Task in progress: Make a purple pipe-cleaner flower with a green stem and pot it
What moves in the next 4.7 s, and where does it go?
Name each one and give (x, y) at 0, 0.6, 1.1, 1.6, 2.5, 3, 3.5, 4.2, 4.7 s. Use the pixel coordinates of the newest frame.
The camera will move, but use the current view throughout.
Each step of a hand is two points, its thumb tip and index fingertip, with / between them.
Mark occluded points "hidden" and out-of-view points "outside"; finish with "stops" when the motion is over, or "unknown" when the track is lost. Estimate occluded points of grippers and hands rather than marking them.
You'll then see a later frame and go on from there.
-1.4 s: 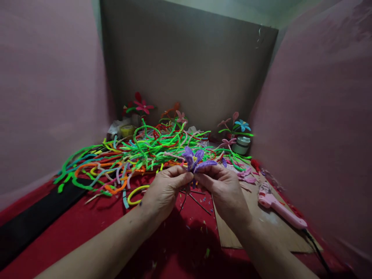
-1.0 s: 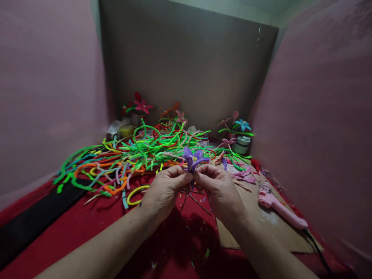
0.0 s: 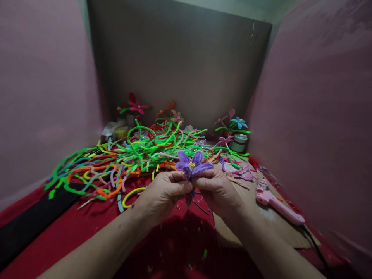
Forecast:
purple pipe-cleaner flower: (192, 166) (193, 163) (193, 164) (192, 164) (198, 163) (201, 172) (203, 169) (182, 152) (180, 153)
purple pipe-cleaner petal: (203, 167) (203, 164) (206, 167) (206, 165) (211, 163) (216, 172) (216, 169) hidden hidden
left hand: (197, 186)/(194, 183) (198, 182)/(196, 178) (201, 185)/(191, 188) (202, 188)/(192, 188) (201, 184)/(205, 182) (201, 188)/(204, 195) (197, 186)/(200, 199) (187, 170)/(186, 177) (183, 169)/(183, 176)
right hand: (192, 185)/(191, 178) (194, 180)/(193, 176) (190, 178)/(190, 182) (188, 180)/(186, 177) (195, 179)/(193, 186) (196, 187)/(201, 198) (200, 186)/(202, 192) (217, 154)/(215, 158) (222, 154)/(225, 151)

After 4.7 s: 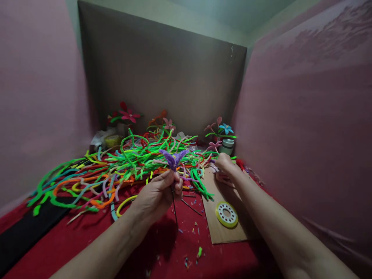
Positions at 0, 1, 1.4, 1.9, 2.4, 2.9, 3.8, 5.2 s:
purple pipe-cleaner flower: (174, 159) (186, 169) (188, 170) (185, 170) (186, 169) (184, 166) (182, 165) (184, 167)
purple pipe-cleaner petal: hidden (198, 164) (201, 171) (203, 177) (204, 179) (201, 175) stops
pink hot glue gun: (261, 199) (261, 199) (261, 199) (261, 199) (253, 194) (260, 190) (225, 205) (224, 205)
left hand: (177, 174)/(178, 180) (191, 183)/(192, 188) (191, 184)/(193, 192) (192, 184)/(191, 190) (190, 185)/(187, 189) (188, 180)/(185, 186) (186, 179)/(187, 188) (186, 180)/(188, 190)
right hand: (213, 158)/(215, 156) (194, 175)/(202, 178) (195, 180)/(197, 181) (203, 183)/(201, 185) (264, 203)/(256, 187) (261, 202)/(255, 191) (225, 220)/(218, 204) (228, 224)/(221, 205)

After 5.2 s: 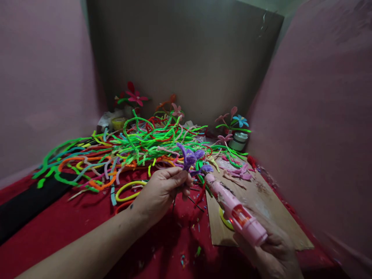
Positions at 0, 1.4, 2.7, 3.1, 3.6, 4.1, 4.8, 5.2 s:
purple pipe-cleaner flower: (189, 157) (186, 154) (191, 160) (193, 160) (196, 162) (200, 169) stops
purple pipe-cleaner petal: (205, 169) (204, 165) (229, 169) (213, 162) (211, 164) (217, 178) (213, 183) (213, 187)
pink hot glue gun: (235, 211) (256, 198) (274, 204) stops
left hand: (190, 173)/(191, 184) (191, 171)/(189, 177) (197, 178)/(197, 184) (194, 174)/(193, 190) (194, 177)/(194, 195) (196, 186)/(196, 197) (199, 189)/(197, 198) (196, 191)/(194, 198)
right hand: (235, 230)/(230, 208) (268, 216)/(262, 197) (207, 175)/(208, 175) (197, 174)/(194, 173) (197, 179)/(200, 177) (197, 182)/(194, 180) (194, 191)/(195, 191) (195, 188)/(192, 201)

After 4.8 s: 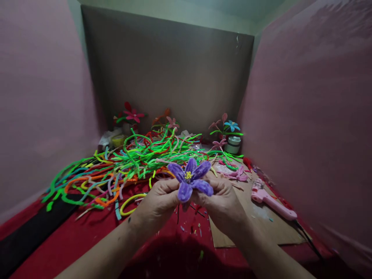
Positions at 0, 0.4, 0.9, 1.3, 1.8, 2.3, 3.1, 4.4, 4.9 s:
purple pipe-cleaner flower: (189, 177) (191, 178) (192, 171) (182, 183) (182, 186) (192, 192) (197, 190) (199, 169) (200, 171)
left hand: (192, 193)/(192, 202) (190, 196)/(190, 202) (175, 171)/(181, 164) (175, 168)/(177, 177) (185, 166)/(187, 162) (209, 180)/(212, 181) (203, 168)/(198, 180) (195, 171)/(197, 174) (194, 175)/(197, 177)
right hand: (187, 195)/(188, 196) (186, 192)/(187, 204) (189, 178)/(182, 187) (183, 190)/(166, 187) (183, 191)/(171, 198) (194, 198)/(189, 211) (197, 201)/(201, 217) (196, 181)/(190, 176) (193, 183)/(190, 177)

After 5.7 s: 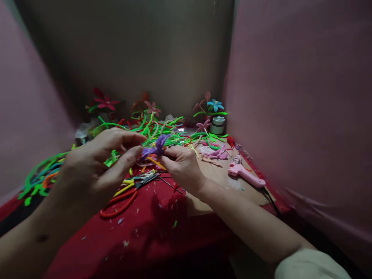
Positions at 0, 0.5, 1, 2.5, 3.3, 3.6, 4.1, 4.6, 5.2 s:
purple pipe-cleaner flower: (155, 148) (160, 142) (141, 140) (153, 164) (150, 167) (149, 167) (145, 168) (148, 170) (141, 178)
left hand: (145, 148)/(149, 143) (156, 147)/(154, 148) (218, 224)/(220, 187) (151, 180)/(149, 182) (138, 175)/(146, 178) (139, 174)/(133, 185) (141, 180)/(144, 182) (97, 152)/(103, 147) (143, 158)/(140, 162)
right hand: (159, 156)/(158, 166) (151, 155)/(153, 165) (143, 150)/(141, 158) (142, 175)/(135, 162) (154, 166)/(145, 177) (151, 168)/(148, 182) (155, 170)/(141, 179) (152, 173)/(140, 177) (150, 178)/(134, 184)

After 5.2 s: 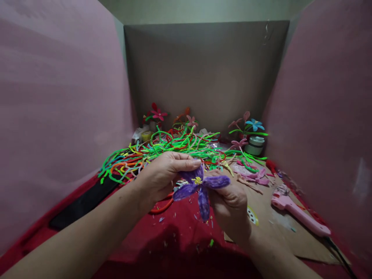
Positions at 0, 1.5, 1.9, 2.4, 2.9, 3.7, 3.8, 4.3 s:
purple pipe-cleaner flower: (199, 183) (200, 173) (207, 166) (211, 166) (214, 161) (196, 158) (197, 159) (187, 154)
yellow tape roll: (251, 216) (251, 216) (251, 216) hidden hidden (242, 202) (237, 196) (205, 171)
left hand: (203, 166)/(200, 169) (197, 164)/(198, 168) (194, 164)/(193, 164) (212, 173)/(215, 179) (214, 168)/(210, 176) (200, 164)/(196, 170) (201, 164)/(198, 171) (190, 159)/(192, 160)
right hand: (204, 185)/(194, 187) (200, 179)/(193, 173) (204, 171)/(202, 168) (208, 174)/(210, 175) (213, 172)/(209, 169) (241, 207)/(237, 182) (238, 204)/(234, 178) (206, 170)/(203, 160)

